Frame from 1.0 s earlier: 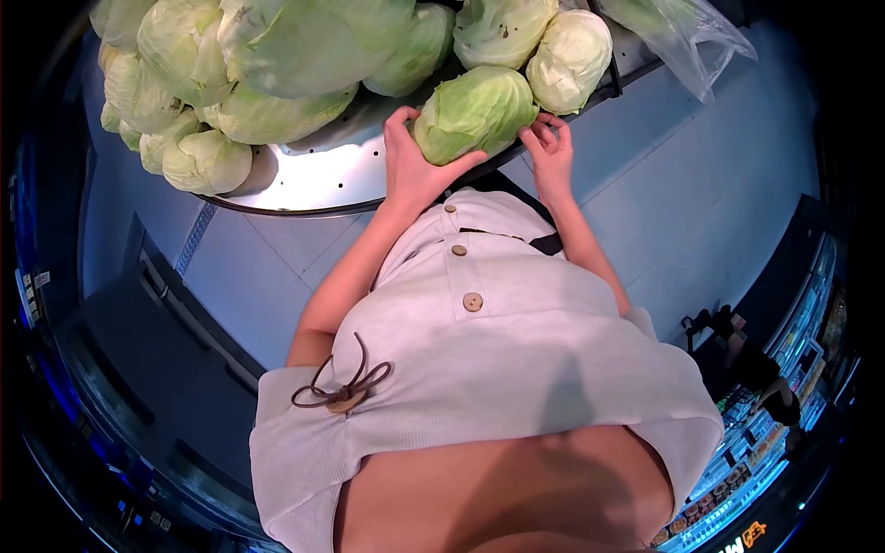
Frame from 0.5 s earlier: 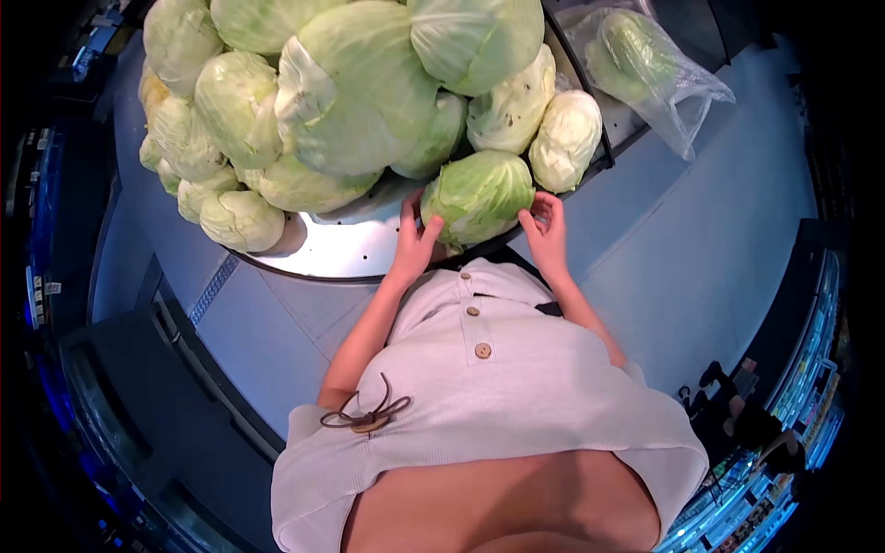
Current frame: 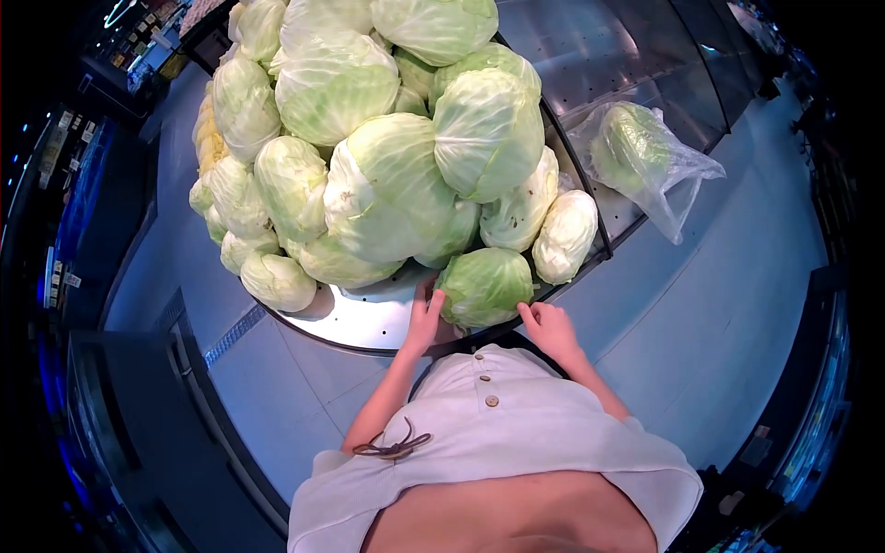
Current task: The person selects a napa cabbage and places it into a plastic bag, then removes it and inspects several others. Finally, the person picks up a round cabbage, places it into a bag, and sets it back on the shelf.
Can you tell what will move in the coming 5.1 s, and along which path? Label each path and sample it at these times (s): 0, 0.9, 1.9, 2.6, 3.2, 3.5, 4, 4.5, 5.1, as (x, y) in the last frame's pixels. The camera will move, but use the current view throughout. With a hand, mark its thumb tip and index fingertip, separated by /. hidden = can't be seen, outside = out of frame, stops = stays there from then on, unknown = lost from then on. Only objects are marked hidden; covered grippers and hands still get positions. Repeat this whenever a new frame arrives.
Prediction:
large pale cabbage with loose leaves: (329, 17) (329, 17) (329, 17) (329, 17) (327, 3) (329, 2) outside (158, 41) (251, 12)
light green round cabbage: (436, 22) (436, 22) (436, 22) (436, 22) (423, 10) (416, 9) (411, 11) (413, 17) (291, 25)
left hand: (441, 291)/(435, 274) (446, 290)/(414, 275) (292, 274)/(299, 246) outside outside outside outside (100, 102)/(119, 48) (173, 51)/(221, 14)
right hand: (520, 307)/(531, 322) (556, 271)/(546, 268) (491, 129)/(482, 136) outside outside outside outside (359, 8)/outside outside

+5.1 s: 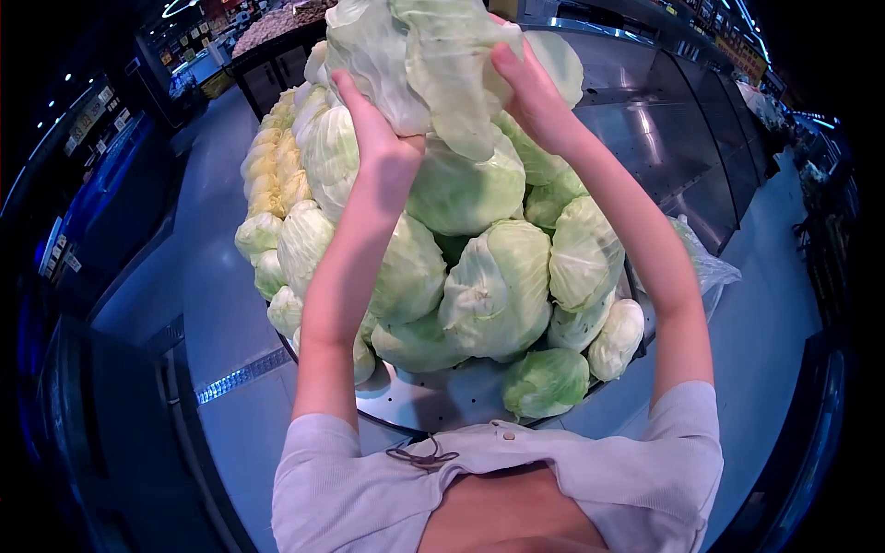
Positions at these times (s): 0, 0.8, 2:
large pale cabbage with loose leaves: (422, 69) (442, 169) (371, 51)
light green round cabbage: (536, 141) (536, 141) (545, 113)
left hand: (331, 69)/(378, 51) (423, 182)/(413, 111) (336, 51)/(313, 20)
right hand: (493, 49)/(467, 37) (454, 159)/(456, 100) (560, 106)/(546, 83)

